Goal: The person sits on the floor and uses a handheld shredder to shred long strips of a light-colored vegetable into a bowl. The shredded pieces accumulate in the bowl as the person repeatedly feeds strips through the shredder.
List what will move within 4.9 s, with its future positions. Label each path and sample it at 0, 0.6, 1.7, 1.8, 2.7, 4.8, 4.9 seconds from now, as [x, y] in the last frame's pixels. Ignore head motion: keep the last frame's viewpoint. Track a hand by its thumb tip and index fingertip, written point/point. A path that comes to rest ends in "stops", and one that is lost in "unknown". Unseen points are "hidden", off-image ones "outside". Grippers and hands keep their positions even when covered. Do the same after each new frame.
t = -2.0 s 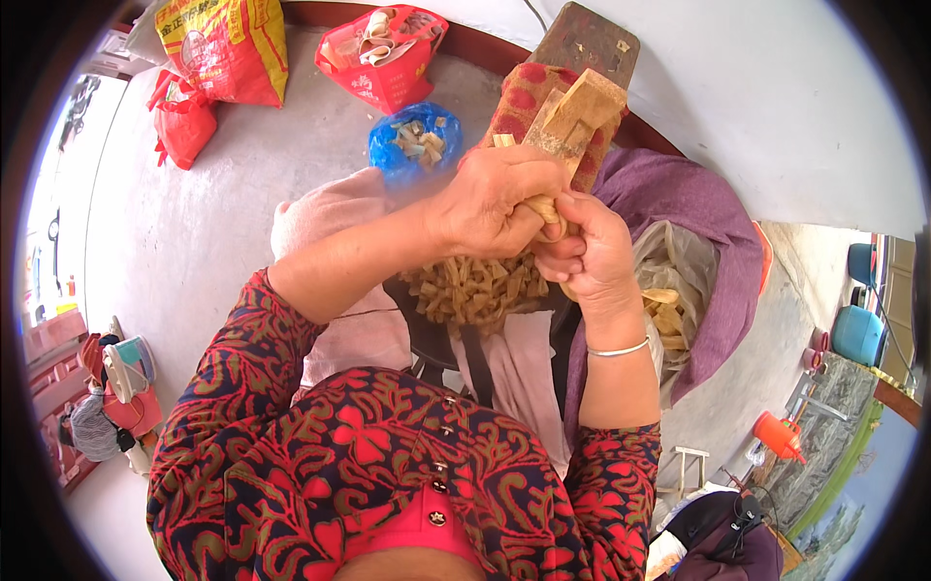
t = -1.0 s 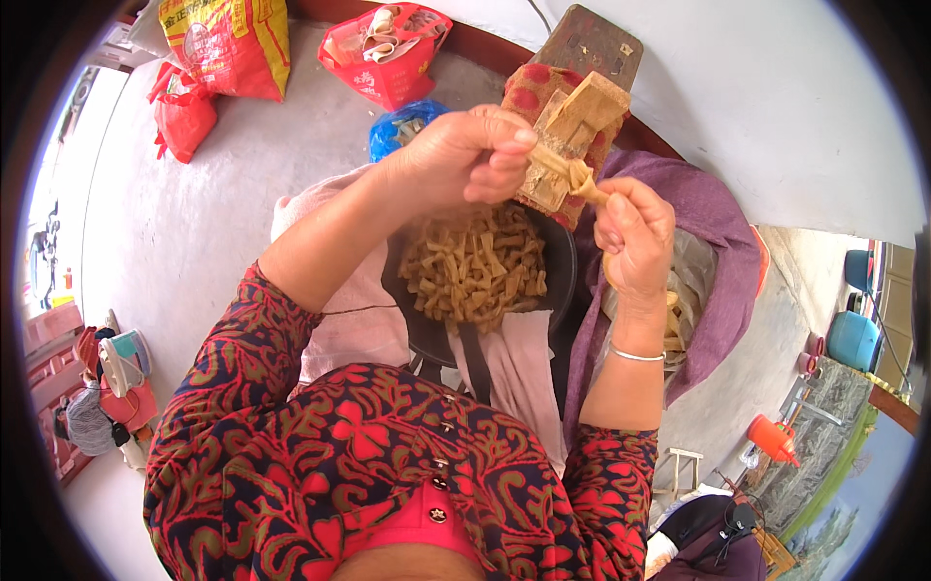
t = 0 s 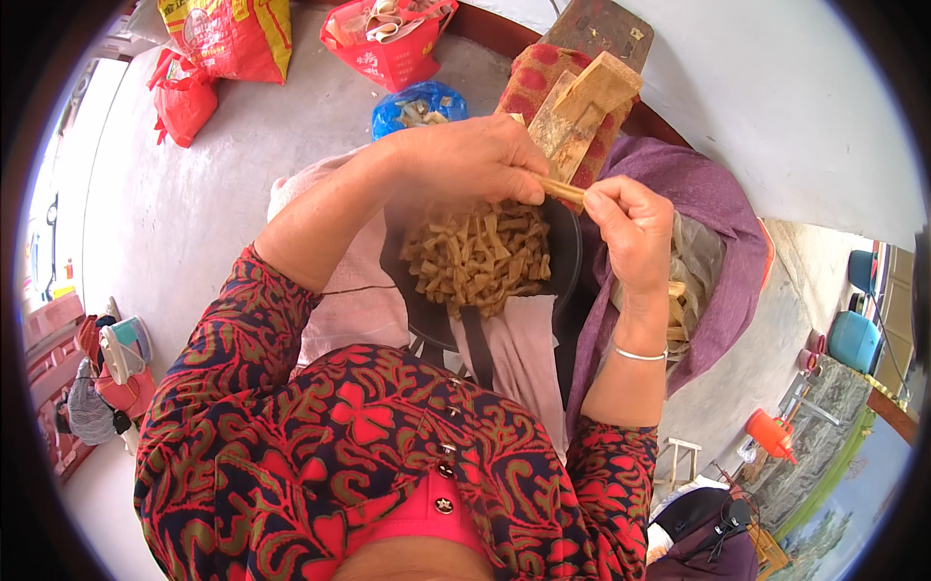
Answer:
short pale yellow strip: [560, 189] [578, 150] [565, 127] [567, 127] [562, 141] hidden hidden
left hand: [537, 202]/[514, 195] [536, 124]/[534, 118] [548, 110]/[550, 108] [551, 114]/[552, 111] [590, 157]/[583, 159] [461, 378]/[461, 370] [455, 383]/[454, 376]
right hand: [590, 194]/[591, 209] [593, 148]/[604, 162] [581, 139]/[583, 141] [581, 141]/[584, 143] [577, 153]/[556, 157] [452, 388]/[468, 382] [447, 393]/[463, 388]

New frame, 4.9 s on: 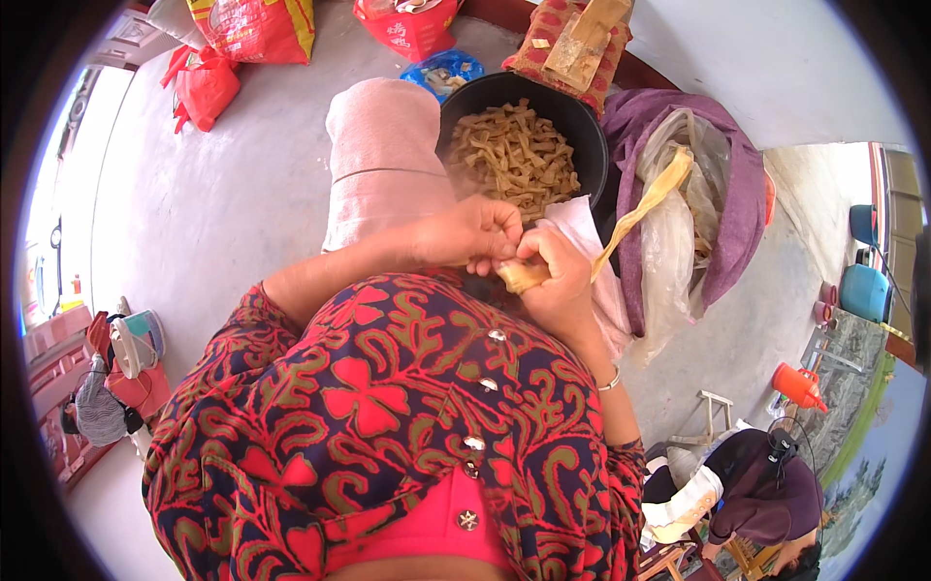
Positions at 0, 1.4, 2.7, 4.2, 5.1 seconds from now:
long pale yellow strip: [626, 224] [590, 264] [599, 221] [593, 186] [664, 96]
clear plastic bag of strips: [679, 225] [679, 225] [679, 225] [670, 219] [707, 120]
left hand: [518, 247]/[515, 245] [506, 197]/[488, 232] [520, 269]/[519, 260] [501, 89]/[513, 115] [641, 115]/[643, 140]
right hand: [509, 262]/[527, 252] [586, 251]/[585, 265] [522, 262]/[513, 278] [647, 284]/[669, 277] [668, 102]/[636, 96]

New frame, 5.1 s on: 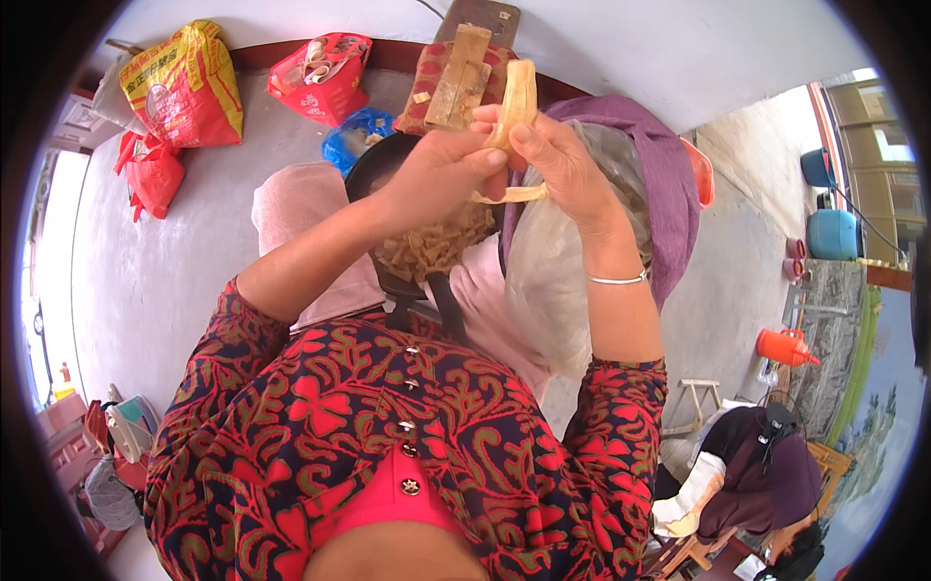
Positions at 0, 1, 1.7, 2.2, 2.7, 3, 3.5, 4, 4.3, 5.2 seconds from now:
long pale yellow strip: [515, 123] [430, 96] [469, 124] [472, 111] [480, 107] [476, 100] [483, 101] [484, 98] [486, 158] [501, 155]
left hand: [496, 150]/[508, 172] [383, 16]/[409, 31] [449, 111]/[465, 101] [453, 95]/[445, 94] [465, 91]/[446, 111] [456, 84]/[438, 103] [458, 89]/[447, 104] [442, 87]/[427, 111] [460, 122]/[460, 94] [453, 111]/[438, 110]
right hand: [512, 131]/[490, 131] [450, 110]/[441, 128] [480, 103]/[473, 124] [479, 106]/[466, 105] [496, 89]/[481, 98] [492, 103]/[481, 106] [498, 105]/[501, 108] [506, 102]/[509, 114] [482, 113]/[488, 123] [489, 93]/[492, 103]

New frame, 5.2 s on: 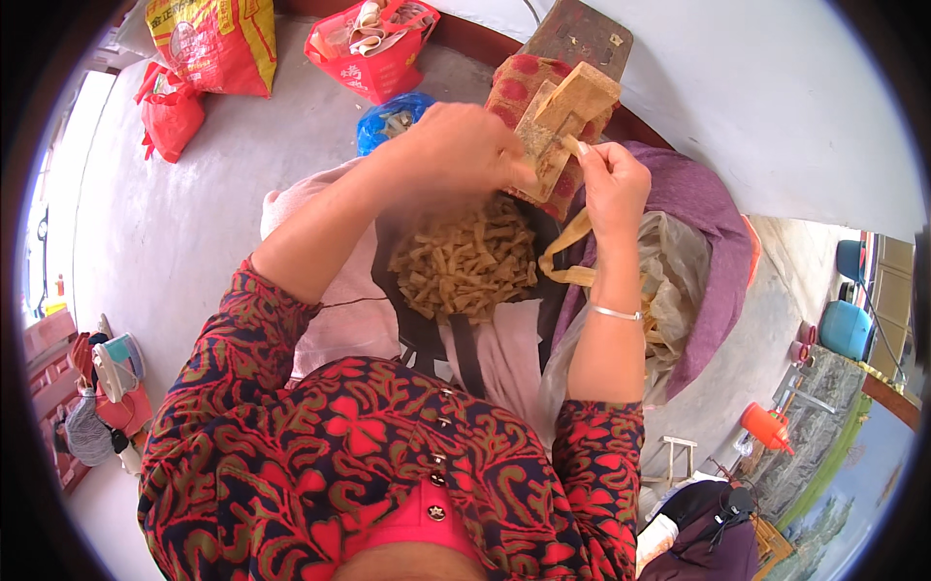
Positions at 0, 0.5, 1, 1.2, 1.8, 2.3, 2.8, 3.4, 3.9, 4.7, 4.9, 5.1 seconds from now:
long pale yellow strip: [570, 232] [499, 169] [571, 161] [559, 171] [537, 181] [560, 165] [561, 179] [564, 177] [565, 156] [521, 159] [568, 153] [553, 157]
left hand: [529, 164]/[508, 153] [436, 24]/[466, 57] [539, 181]/[568, 150] [523, 189]/[543, 163] [518, 169]/[519, 168] [550, 179]/[529, 184] [512, 142]/[470, 163] [523, 178]/[513, 164] [538, 175]/[510, 146] [552, 169]/[587, 149] [549, 170]/[568, 154] [528, 169]/[545, 154]
right hand: [578, 148]/[576, 159] [526, 176]/[503, 195] [556, 167]/[542, 181] [570, 166]/[540, 186] [540, 190]/[543, 181] [577, 173]/[564, 162] [594, 190]/[593, 196] [587, 177]/[588, 191] [576, 149]/[570, 170] [529, 179]/[537, 150] [546, 164]/[539, 160] [560, 159]/[538, 185]

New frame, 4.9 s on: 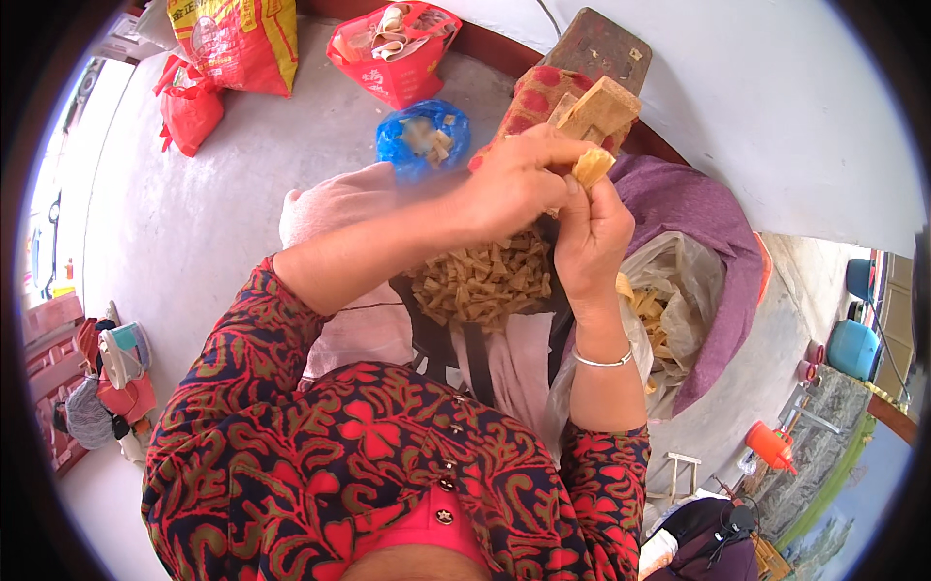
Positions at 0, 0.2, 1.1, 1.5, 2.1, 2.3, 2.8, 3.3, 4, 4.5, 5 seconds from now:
long pale yellow strip: [589, 167] [574, 171] [573, 171] [579, 183] [584, 205] [586, 211] [575, 166] [567, 150] [540, 168] [587, 166] [560, 197]
left hand: [570, 183]/[589, 168] [550, 181]/[567, 167] [560, 187]/[545, 178] [534, 151]/[504, 165] [565, 241]/[561, 218] [566, 232]/[555, 219] [552, 162]/[545, 152] [548, 152]/[548, 142] [448, 11]/[466, 64] [558, 173]/[605, 159] [533, 174]/[552, 176]
right hand: [567, 177]/[560, 172] [581, 173]/[559, 197] [584, 180]/[573, 169] [609, 204]/[601, 201] [601, 212]/[602, 224] [607, 207]/[608, 222] [592, 177]/[586, 190] [581, 160]/[578, 170] [561, 187]/[547, 208] [567, 177]/[559, 168] [564, 207]/[561, 204]

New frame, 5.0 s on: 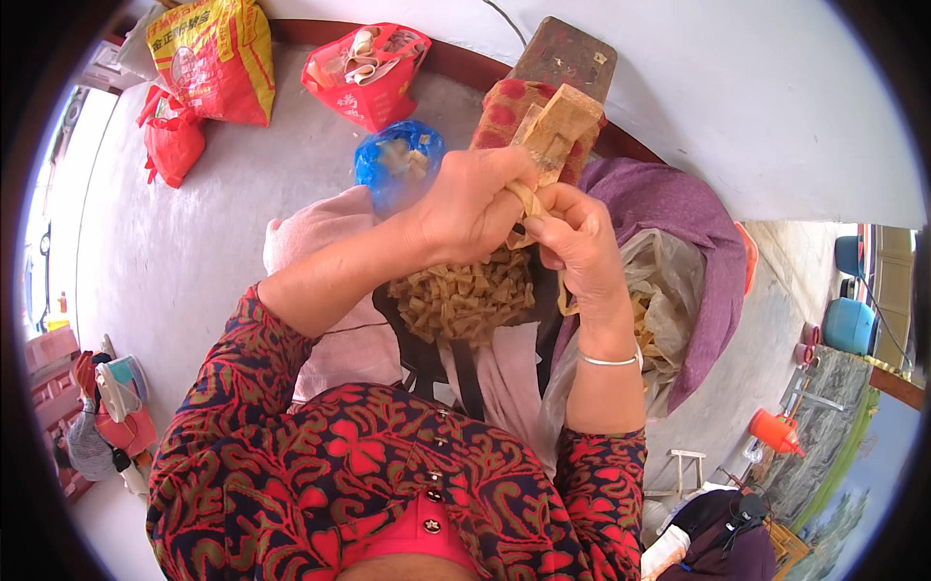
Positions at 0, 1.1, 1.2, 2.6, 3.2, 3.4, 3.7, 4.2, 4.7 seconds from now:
long pale yellow strip: [529, 208] [549, 192] [549, 193] [525, 168] [513, 183] [553, 171] [530, 220] [543, 212] [557, 206]
left hand: [501, 187]/[519, 188] [523, 170]/[485, 192] [523, 169]/[484, 192] [533, 173]/[532, 184] [522, 188]/[554, 158] [511, 190]/[538, 172] [501, 187]/[522, 186] [512, 179]/[514, 168] [521, 171]/[478, 191]
right hand: [533, 217]/[531, 215] [568, 207]/[561, 212] [567, 207]/[562, 215] [533, 177]/[518, 195] [512, 200]/[513, 172] [537, 188]/[522, 197] [544, 199]/[531, 214] [562, 208]/[547, 194] [586, 213]/[580, 210]

